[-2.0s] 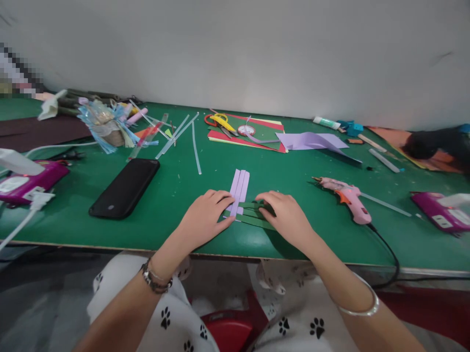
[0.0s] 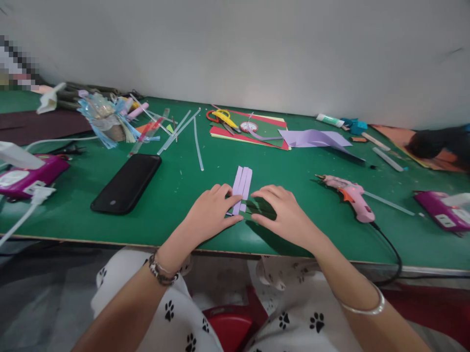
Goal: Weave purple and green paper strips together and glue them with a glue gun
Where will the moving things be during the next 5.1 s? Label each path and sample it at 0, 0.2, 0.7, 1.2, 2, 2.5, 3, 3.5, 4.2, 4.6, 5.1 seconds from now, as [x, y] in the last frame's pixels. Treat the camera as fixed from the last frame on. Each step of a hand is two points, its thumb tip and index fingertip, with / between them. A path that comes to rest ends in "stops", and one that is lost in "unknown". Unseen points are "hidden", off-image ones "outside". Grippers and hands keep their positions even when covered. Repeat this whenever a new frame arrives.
left hand: [238, 217]/[240, 200] [241, 216]/[237, 201] [240, 222]/[241, 206] [243, 218]/[238, 216] [241, 218]/[237, 217] [242, 217]/[234, 220] [247, 233]/[244, 210] [245, 228]/[242, 209] [247, 202]/[238, 208] [237, 199]/[236, 210] [237, 195]/[232, 214]
right hand: [253, 214]/[250, 202] [255, 218]/[249, 203] [256, 218]/[246, 209] [251, 217]/[246, 215] [250, 216]/[247, 216] [251, 216]/[247, 217] [258, 207]/[250, 204] [260, 199]/[264, 204] [249, 196]/[252, 203] [305, 183]/[307, 190] [349, 194]/[363, 203]

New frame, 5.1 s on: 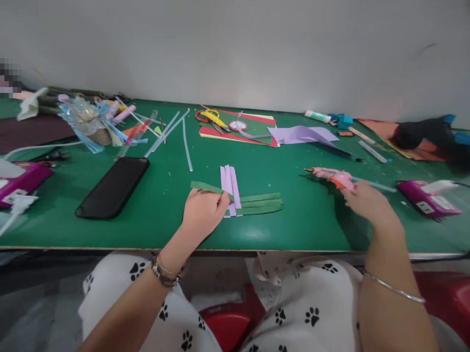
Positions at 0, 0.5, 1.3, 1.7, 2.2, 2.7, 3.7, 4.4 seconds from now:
pink hot glue gun: [340, 181] [283, 173] [268, 181] [268, 181] [267, 181] [316, 173] [319, 181] [319, 181]
left hand: [225, 193]/[222, 212] [222, 195]/[215, 217] [223, 196]/[216, 215] [223, 196]/[218, 212] [223, 196]/[219, 211] [231, 198]/[226, 206] [230, 209]/[231, 206] [229, 210]/[230, 205]
right hand: [335, 186]/[348, 195] [285, 191]/[291, 183] [275, 195]/[278, 188] [276, 196]/[279, 187] [275, 196]/[279, 188] [312, 184]/[320, 187] [254, 205]/[251, 200] [266, 195]/[261, 194]

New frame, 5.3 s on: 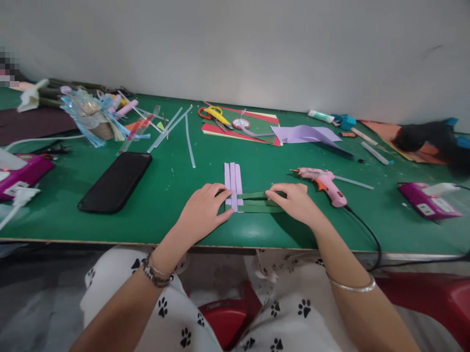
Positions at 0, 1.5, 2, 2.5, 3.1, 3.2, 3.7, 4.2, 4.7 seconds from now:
left hand: [232, 208]/[232, 195] [231, 208]/[232, 197] [231, 208]/[235, 197] [231, 209]/[235, 198] [231, 208]/[234, 200] [231, 208]/[234, 200] [231, 211]/[233, 200] [236, 232]/[238, 200] [233, 213]/[233, 197]
right hand: [266, 191]/[271, 204] [246, 193]/[252, 203] [249, 191]/[252, 204] [248, 193]/[252, 204] [240, 194]/[249, 202] [239, 193]/[248, 201] [251, 197]/[254, 201] [264, 195]/[260, 195] [252, 201]/[248, 197]

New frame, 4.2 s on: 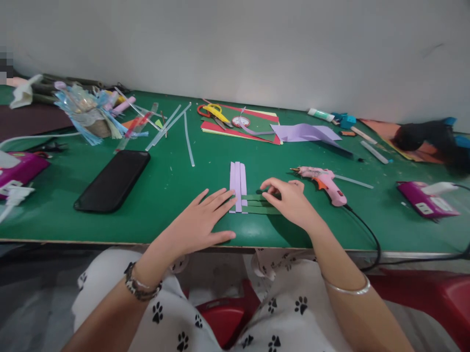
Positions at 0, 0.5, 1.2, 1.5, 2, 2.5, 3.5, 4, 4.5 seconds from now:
left hand: [236, 231]/[237, 200] [233, 212]/[233, 196] [234, 211]/[233, 201] [234, 211]/[232, 202] [237, 216]/[236, 208] [235, 215]/[237, 204] [235, 220]/[238, 214] [244, 220]/[239, 216] [238, 202]/[238, 210]
right hand: [263, 194]/[260, 194] [252, 200]/[248, 196] [242, 204]/[239, 208] [239, 208]/[240, 207] [254, 206]/[252, 209] [254, 208]/[254, 205] [258, 208]/[265, 217] [266, 205]/[279, 215] [301, 179]/[299, 187]

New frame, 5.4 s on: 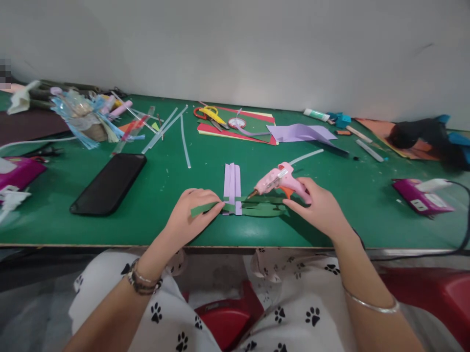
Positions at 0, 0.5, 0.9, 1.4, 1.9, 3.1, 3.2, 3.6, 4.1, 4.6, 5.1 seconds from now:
pink hot glue gun: [280, 179] [267, 186] [267, 185] [271, 183] [323, 168] [336, 174] [336, 175] [345, 177] [351, 181] stops
left hand: [224, 204]/[221, 213] [224, 202]/[220, 214] [224, 203]/[220, 214] [225, 203]/[220, 215] [235, 220]/[229, 214] [227, 219]/[231, 215] [227, 220]/[231, 214] [227, 223]/[233, 216] [228, 223]/[233, 215] [227, 219]/[231, 209] [231, 211]/[226, 198]
right hand: [285, 199]/[293, 191] [276, 200]/[278, 189] [278, 199]/[280, 189] [279, 197]/[284, 184] [321, 184]/[329, 184] [334, 186]/[340, 186] [335, 186]/[342, 185] [333, 182]/[333, 177] [252, 220]/[247, 212] [258, 210]/[253, 204] [245, 211]/[243, 198]

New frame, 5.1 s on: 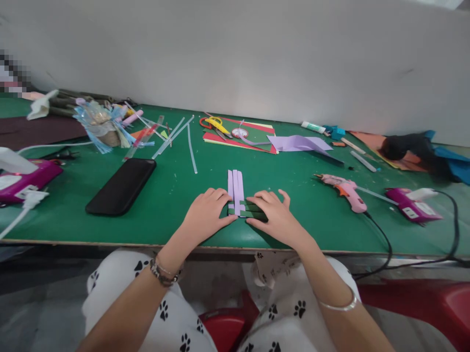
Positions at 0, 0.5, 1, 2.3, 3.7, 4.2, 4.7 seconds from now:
woven purple and green paper strips: [242, 202] [242, 201] [248, 206] [250, 207] [247, 206] stops
left hand: [235, 215]/[230, 202] [233, 213]/[234, 198] [233, 205]/[233, 200] [234, 208]/[236, 203] [239, 203]/[244, 198] [241, 196]/[240, 200] [233, 196]/[231, 198]
right hand: [248, 215]/[246, 203] [245, 216]/[242, 201] [251, 213]/[247, 196] [255, 197]/[244, 195] [248, 193]/[246, 194] [245, 187]/[242, 181] [337, 190]/[343, 187]

